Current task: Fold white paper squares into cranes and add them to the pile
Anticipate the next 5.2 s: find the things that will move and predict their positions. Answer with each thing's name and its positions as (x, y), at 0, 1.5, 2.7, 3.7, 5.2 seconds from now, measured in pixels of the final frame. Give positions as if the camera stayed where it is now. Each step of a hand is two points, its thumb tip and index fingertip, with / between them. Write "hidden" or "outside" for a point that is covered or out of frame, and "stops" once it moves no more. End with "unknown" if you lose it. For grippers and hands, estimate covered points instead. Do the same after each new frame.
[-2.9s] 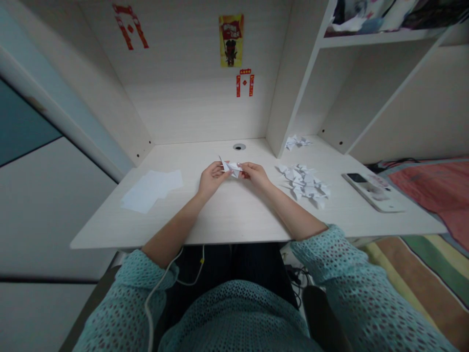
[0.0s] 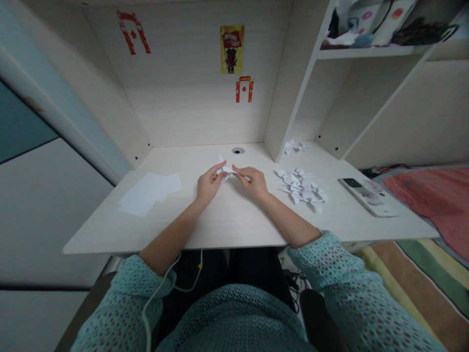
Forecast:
left hand: (227, 174)/(224, 163) (227, 175)/(225, 167) (224, 173)/(222, 164) (226, 178)/(225, 167) (231, 180)/(234, 172)

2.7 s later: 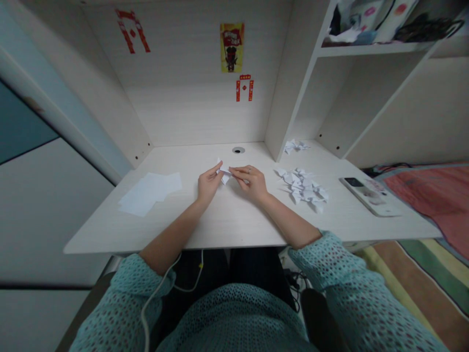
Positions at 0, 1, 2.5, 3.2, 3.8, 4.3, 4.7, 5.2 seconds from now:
partly folded white paper crane: (224, 174) (228, 169) (232, 171) (233, 171) (232, 169) (233, 171) (232, 173) (231, 174)
left hand: (224, 172)/(222, 163) (227, 177)/(225, 166) (231, 179)/(235, 171) (229, 178)/(235, 172) (231, 175)/(233, 173) (232, 175)/(235, 177) stops
right hand: (237, 177)/(228, 171) (233, 174)/(232, 165) (236, 173)/(233, 171) (236, 173)/(233, 170) (235, 174)/(239, 158) (234, 175)/(229, 169) (234, 176)/(227, 171) (234, 178)/(225, 171)

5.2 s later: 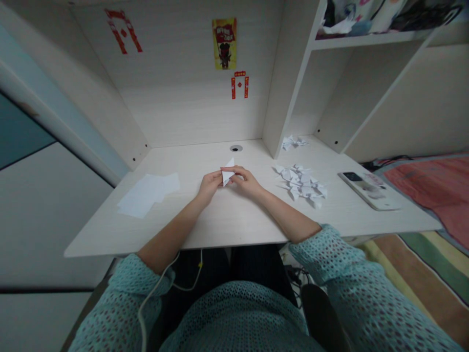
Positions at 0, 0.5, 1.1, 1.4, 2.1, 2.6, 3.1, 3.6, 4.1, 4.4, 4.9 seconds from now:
left hand: (228, 174)/(231, 175) (227, 174)/(230, 173) (224, 172)/(225, 167) (226, 172)/(225, 169) (229, 177)/(227, 172) (227, 175)/(228, 177) (225, 172)/(227, 174) (220, 169)/(221, 172) (222, 170)/(223, 173) (226, 173)/(228, 173) (226, 172)/(227, 176)
right hand: (230, 177)/(222, 170) (230, 176)/(230, 171) (231, 174)/(231, 171) (233, 171)/(232, 169) (232, 173)/(232, 170) (231, 174)/(228, 172) (230, 173)/(229, 167) (225, 180)/(226, 182) (225, 178)/(227, 185) stops

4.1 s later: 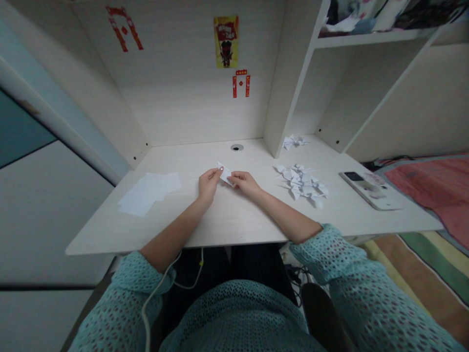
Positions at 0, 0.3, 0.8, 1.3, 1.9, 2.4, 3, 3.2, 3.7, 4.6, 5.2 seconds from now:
left hand: (223, 169)/(225, 172) (228, 172)/(229, 172) (227, 172)/(228, 175) (210, 162)/(213, 164) (220, 167)/(224, 171) (225, 169)/(227, 172) (219, 167)/(223, 170) (216, 166)/(218, 167) (216, 167)/(220, 169) (225, 170)/(223, 182) (220, 167)/(221, 177)

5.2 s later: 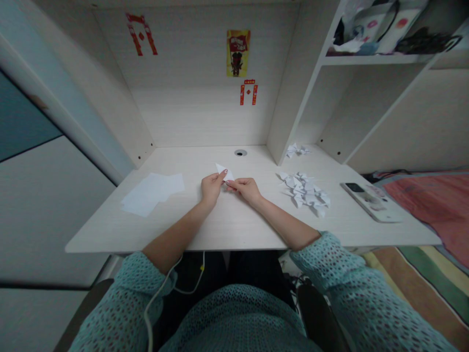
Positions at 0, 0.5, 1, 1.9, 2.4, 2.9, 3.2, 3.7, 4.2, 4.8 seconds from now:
partly folded white paper crane: (226, 174) (223, 175) (230, 181) (238, 176) (240, 176) (243, 170) (235, 172) stops
left hand: (226, 171)/(226, 181) (224, 170)/(224, 180) (230, 178)/(226, 185) (237, 179)/(235, 181) (237, 182)/(230, 189) (228, 172)/(229, 172) (234, 174)/(234, 173) (229, 174)/(231, 175) (233, 177)/(233, 169) (234, 179)/(234, 175)
right hand: (228, 182)/(228, 188) (227, 183)/(227, 188) (237, 174)/(234, 174) (245, 169)/(245, 173) (247, 167)/(246, 171) (255, 165)/(253, 168) (244, 170)/(244, 173) (234, 184)/(232, 172) (237, 180)/(235, 173) (239, 178)/(236, 175)

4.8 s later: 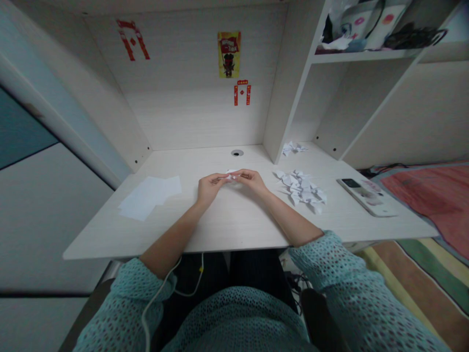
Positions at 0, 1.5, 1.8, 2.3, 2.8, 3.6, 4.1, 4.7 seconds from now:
left hand: (230, 179)/(230, 176) (229, 178)/(228, 175) (229, 178)/(228, 175) (229, 176)/(228, 174) (228, 176)/(225, 168) (227, 174)/(225, 169) (228, 174)/(225, 169) (220, 171)/(222, 168)
right hand: (234, 178)/(232, 176) (234, 176)/(233, 175) (235, 176)/(233, 175) (236, 175)/(234, 174) (235, 175)/(233, 173) (236, 174)/(234, 171) (236, 173)/(235, 170) (239, 170)/(238, 168)

